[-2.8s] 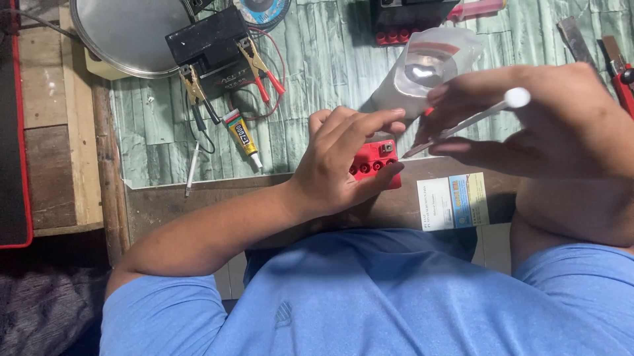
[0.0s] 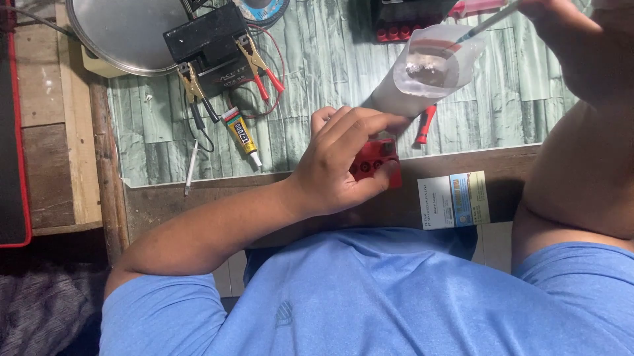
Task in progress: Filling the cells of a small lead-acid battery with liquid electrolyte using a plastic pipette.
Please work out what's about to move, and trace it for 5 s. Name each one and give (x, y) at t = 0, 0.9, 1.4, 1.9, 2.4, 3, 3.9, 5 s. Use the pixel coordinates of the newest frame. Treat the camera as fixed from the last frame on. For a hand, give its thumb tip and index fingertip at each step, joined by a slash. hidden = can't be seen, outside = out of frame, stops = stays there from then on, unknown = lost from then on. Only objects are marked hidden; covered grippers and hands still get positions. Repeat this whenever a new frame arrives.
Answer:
clear plastic syringe pipette: (492, 20) (407, 155) (402, 156) hidden hidden (414, 154) (416, 147) (425, 147)
left hand: (395, 162)/(396, 127) (348, 135)/(398, 139) (372, 167)/(399, 146) (397, 166)/(397, 153) (400, 164)/(402, 153) (404, 160)/(407, 149) (402, 158)/(401, 155) (400, 161)/(404, 154)
right hand: (547, 22)/(515, 13) (429, 171)/(422, 156) (426, 174)/(416, 164) (424, 168)/(410, 162) (427, 167)/(414, 156) (426, 167)/(419, 147) (415, 153)/(452, 145) (438, 131)/(474, 127)

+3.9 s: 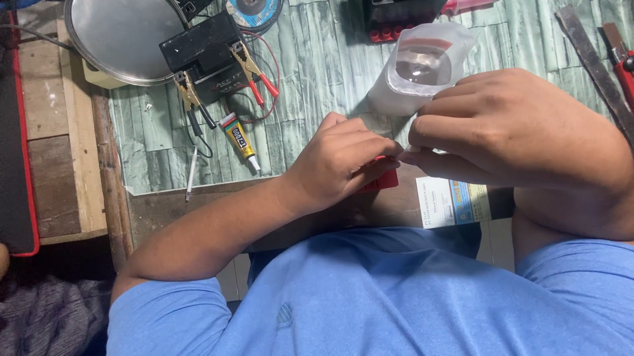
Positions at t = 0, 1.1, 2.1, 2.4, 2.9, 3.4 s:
clear plastic syringe pipette: (406, 148) (415, 149) (417, 147) (416, 148) (424, 147) (430, 134)
left hand: (394, 159)/(393, 156) (393, 162)/(396, 155) (393, 161)/(395, 159) (394, 161)/(396, 157) (397, 163)/(392, 150) (383, 148)/(382, 138)
right hand: (405, 154)/(441, 146) (423, 132)/(460, 127) (422, 132)/(459, 123) (421, 134)/(459, 126) (416, 180)/(419, 125) (414, 155)/(409, 139)

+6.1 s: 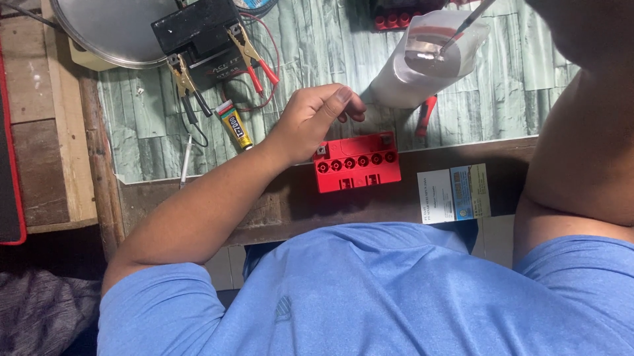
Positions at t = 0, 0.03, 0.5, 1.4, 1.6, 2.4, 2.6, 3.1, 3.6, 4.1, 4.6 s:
small red-topped lead-acid battery: (357, 162) (357, 162) (357, 162) (357, 162) (357, 162) (357, 162) (357, 162) (351, 154) stops
left hand: (344, 88)/(365, 112) (345, 88)/(365, 112) (349, 93)/(364, 109) (351, 97)/(356, 115) (350, 95)/(355, 109) (379, 137)/(399, 133) (368, 186)/(386, 112) (339, 185)/(361, 136) (341, 181)/(364, 130) (367, 186)/(390, 118) (388, 154)/(382, 137)

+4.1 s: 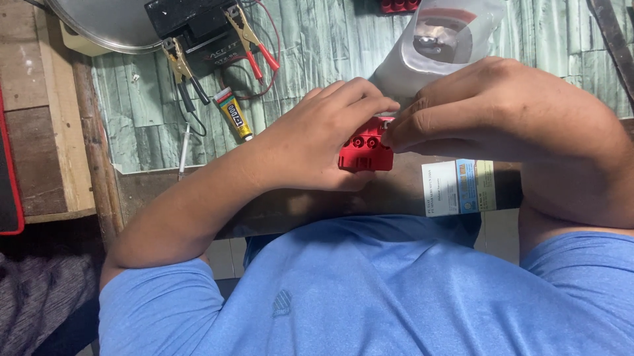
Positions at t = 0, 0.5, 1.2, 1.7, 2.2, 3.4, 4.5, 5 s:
clear plastic syringe pipette: hidden hidden (403, 136) (408, 127) (418, 119) stops
left hand: (370, 178)/(396, 108) (393, 146)/(387, 128) (392, 134)/(397, 124) (394, 135)/(401, 124) (393, 136)/(399, 122) (393, 139)/(400, 127) (396, 142)/(407, 114) (396, 139)/(398, 124)
right hand: (409, 151)/(397, 144) (403, 149)/(397, 133) (413, 140)/(408, 137) (417, 132)/(419, 115) (426, 115)/(452, 101) (419, 116)/(462, 93) (420, 111)/(461, 84) (419, 123)/(469, 77)

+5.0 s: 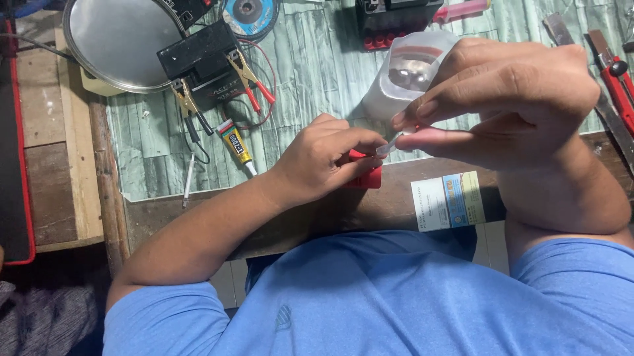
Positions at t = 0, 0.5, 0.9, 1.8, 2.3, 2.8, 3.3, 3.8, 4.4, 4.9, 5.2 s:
clear plastic syringe pipette: (393, 141) (393, 149) (394, 148) (396, 145) (395, 145) (394, 148) (397, 143) (393, 140) (417, 104) (464, 35) (468, 33)
left hand: (380, 159)/(380, 146) (378, 163)/(378, 149) (377, 163)/(378, 152) (375, 161)/(378, 149) (376, 162)/(377, 151) (375, 162)/(378, 150) (377, 162)/(376, 147) (374, 165)/(370, 152) (371, 173)/(371, 101) (349, 165)/(369, 103) (348, 164)/(368, 107)
right hand: (389, 144)/(423, 106) (396, 161)/(415, 126) (397, 160)/(422, 114) (398, 151)/(426, 109) (395, 149)/(422, 118) (397, 153)/(419, 124) (399, 182)/(380, 118) (405, 159)/(371, 133) (405, 135)/(385, 101) outside/(530, 3) outside

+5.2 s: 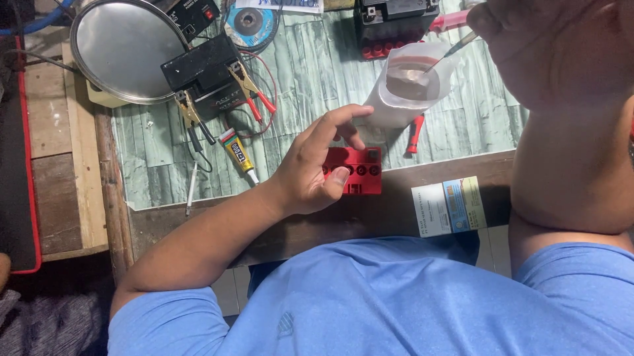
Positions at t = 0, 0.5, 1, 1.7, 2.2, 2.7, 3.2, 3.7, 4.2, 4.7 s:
left hand: (346, 171)/(365, 115) (358, 170)/(368, 119) (361, 166)/(367, 118) (364, 164)/(367, 114) (364, 165)/(368, 113) (365, 165)/(368, 113) (348, 162)/(360, 111) (342, 160)/(351, 101) (343, 155)/(360, 110) (344, 155)/(364, 112)
right hand: outside outside/(568, 25) outside/(561, 22) outside/(549, 14) outside/(533, 1) outside/(532, 3) outside/(539, 25) (493, 136)/(486, 150) (422, 159)/(431, 163) (399, 182)/(397, 189)

